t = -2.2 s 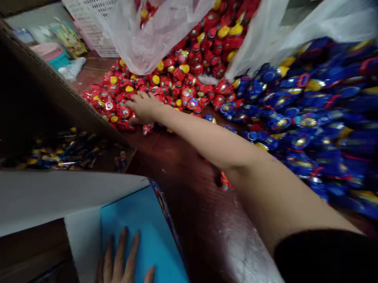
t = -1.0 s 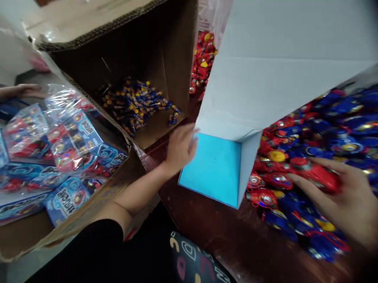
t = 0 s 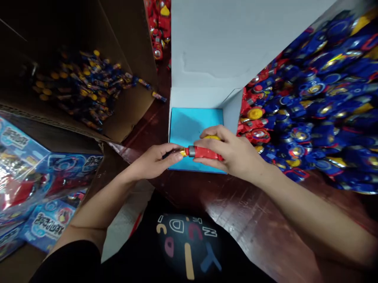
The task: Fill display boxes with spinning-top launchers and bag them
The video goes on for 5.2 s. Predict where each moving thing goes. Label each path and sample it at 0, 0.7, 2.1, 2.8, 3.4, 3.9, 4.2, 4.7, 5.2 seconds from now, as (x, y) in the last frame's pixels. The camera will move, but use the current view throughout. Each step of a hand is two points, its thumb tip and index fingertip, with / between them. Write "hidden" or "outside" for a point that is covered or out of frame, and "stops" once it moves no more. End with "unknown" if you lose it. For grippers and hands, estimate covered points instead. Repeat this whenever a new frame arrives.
red launcher: (206, 152) (211, 111) (183, 103) stops
red launcher: hidden hidden (276, 157) (210, 162) (205, 151) (199, 130) (194, 127) (185, 123) (185, 123)
blue tube with yellow cap: (179, 151) (190, 111) (181, 117) (181, 117) (181, 117) hidden hidden hidden hidden
blue tube with yellow cap: hidden hidden (157, 137) (182, 163) (174, 150) (182, 132) hidden hidden hidden
left hand: (183, 157)/(186, 157) (198, 175)/(197, 151) (162, 141)/(161, 133) (189, 169)/(191, 165) (177, 157)/(180, 143) (193, 163)/(168, 131) (193, 163)/(171, 134) (158, 74)/(150, 77) (153, 125)/(151, 111)
right hand: (197, 159)/(195, 143) (199, 119)/(206, 107) (255, 162)/(264, 144) (200, 174)/(197, 155) (204, 162)/(200, 136) (199, 138)/(199, 120) (183, 127)/(184, 134) (256, 123)/(256, 108) (300, 126)/(328, 93)

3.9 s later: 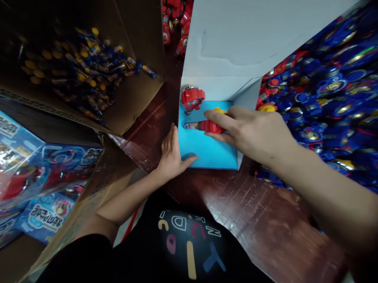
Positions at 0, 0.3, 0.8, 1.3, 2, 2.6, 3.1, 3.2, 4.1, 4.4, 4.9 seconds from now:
red launcher: (211, 124) (206, 121) (196, 116) stops
red launcher: hidden hidden hidden (350, 118) (239, 173) (200, 149) (198, 141) stops
red launcher: hidden hidden hidden hidden hidden hidden hidden hidden (249, 189) (240, 191) (242, 201)
blue tube with yellow cap: hidden hidden hidden (151, 113) (200, 171) hidden hidden hidden hidden hidden hidden
blue tube with yellow cap: hidden hidden hidden hidden hidden hidden hidden hidden (195, 184) (193, 182) (199, 192)
left hand: (199, 160)/(175, 125) (199, 159)/(178, 128) (165, 59)/(155, 63) (159, 117)/(158, 101) (203, 177)/(207, 163) (198, 177)/(178, 134) unknown
right hand: (210, 133)/(210, 114) (193, 121)/(192, 129) (269, 120)/(271, 104) (327, 126)/(368, 89) (221, 180)/(232, 164) (201, 152)/(191, 145) (220, 143)/(215, 113) (258, 138)/(257, 117) (230, 199)/(230, 179) (231, 199)/(228, 181) (230, 208)/(225, 192)

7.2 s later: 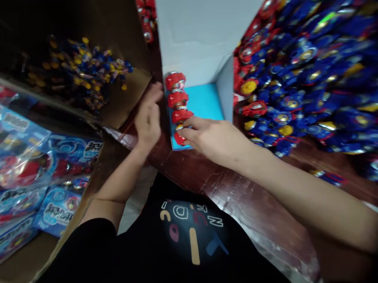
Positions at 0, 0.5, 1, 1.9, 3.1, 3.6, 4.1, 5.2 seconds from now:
blue launcher: hidden (266, 138) (322, 111) (244, 157) (222, 72) (225, 72) stops
blue launcher: hidden hidden hidden hidden hidden (256, 121) (340, 118) (318, 125)
blue tube with yellow cap: hidden hidden (162, 125) (219, 161) (212, 90) hidden hidden hidden
blue tube with yellow cap: hidden hidden hidden hidden hidden (133, 55) (179, 112) (234, 134)
left hand: (149, 103)/(158, 91) (144, 75)/(137, 72) (172, 132)/(159, 119) (207, 162)/(222, 164) (137, 59)/(134, 58) (151, 62)/(136, 61) (178, 119)/(169, 108) (249, 143)/(238, 142)
right hand: (186, 138)/(180, 136) (250, 151)/(250, 136) (308, 144)/(333, 77) (226, 173)/(218, 159) (231, 78)/(233, 61) (254, 129)/(251, 115) (302, 143)/(316, 106) (309, 127)/(311, 110)

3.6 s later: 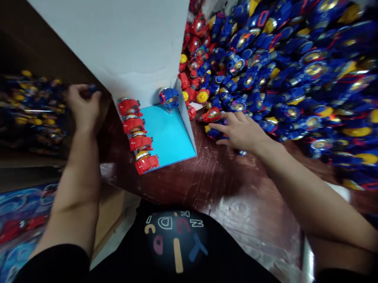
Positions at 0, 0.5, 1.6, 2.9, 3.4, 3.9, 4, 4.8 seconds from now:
blue launcher: (220, 130) (255, 142) (233, 156) (178, 121) (181, 118) stops
blue launcher: hidden hidden hidden hidden hidden (254, 143) (223, 165) hidden
blue tube with yellow cap: (89, 90) (129, 150) (181, 165) hidden hidden hidden hidden hidden
blue tube with yellow cap: hidden hidden hidden hidden hidden (133, 131) (169, 164) (157, 156)
left hand: (111, 93)/(94, 94) (128, 158)/(119, 148) (191, 175)/(189, 169) (164, 94)/(172, 90) (96, 90)/(101, 102) (128, 134)/(131, 125) (166, 170)/(173, 161) (161, 164)/(165, 151)
right hand: (220, 137)/(214, 125) (235, 166)/(237, 134) (224, 164)/(228, 143) (170, 135)/(172, 116) (209, 117)/(214, 90) (239, 159)/(245, 133) (225, 182)/(238, 155) unknown

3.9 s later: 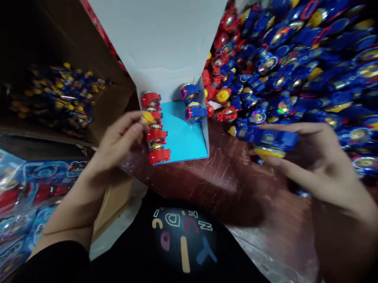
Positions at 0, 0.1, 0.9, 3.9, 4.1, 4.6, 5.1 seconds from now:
blue launcher: (269, 141) (232, 155) hidden (167, 98) stops
blue launcher: hidden hidden hidden (256, 133) (224, 165) (209, 144) (191, 96)
blue tube with yellow cap: (145, 119) (176, 152) (166, 144) hidden hidden hidden hidden
blue tube with yellow cap: hidden hidden hidden (131, 113) (174, 159) (169, 144) (165, 105)
left hand: (141, 121)/(143, 114) (173, 157)/(180, 151) (169, 152)/(174, 140) (139, 114)/(133, 103) (182, 169)/(187, 160) (174, 150)/(177, 140) (168, 112)/(170, 98)
right hand: (249, 157)/(260, 130) (232, 175)/(250, 147) unknown

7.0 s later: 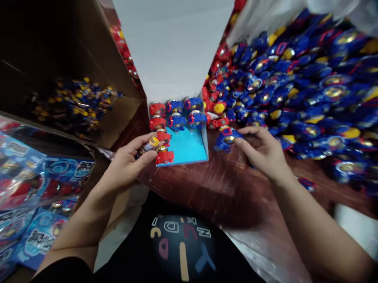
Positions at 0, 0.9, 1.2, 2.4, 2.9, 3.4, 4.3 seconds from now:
blue launcher: (228, 139) (230, 166) (228, 153) (181, 138) stops
blue launcher: hidden hidden hidden (261, 154) (259, 156) (234, 172) (202, 162)
blue tube with yellow cap: (148, 146) (198, 173) (192, 158) hidden hidden hidden hidden
blue tube with yellow cap: hidden hidden hidden (117, 121) (180, 157) (199, 181) (187, 162)
left hand: (156, 152)/(157, 136) (203, 178)/(209, 165) (190, 163)/(199, 140) (122, 119)/(117, 121) (181, 162)/(186, 146) (209, 186)/(209, 183) (181, 151)/(186, 138)
right hand: (236, 145)/(239, 133) (213, 180)/(224, 161) (211, 158)/(217, 142) (187, 147)/(177, 131) (242, 157)/(256, 148) (213, 172)/(226, 160) (197, 167)/(199, 147)

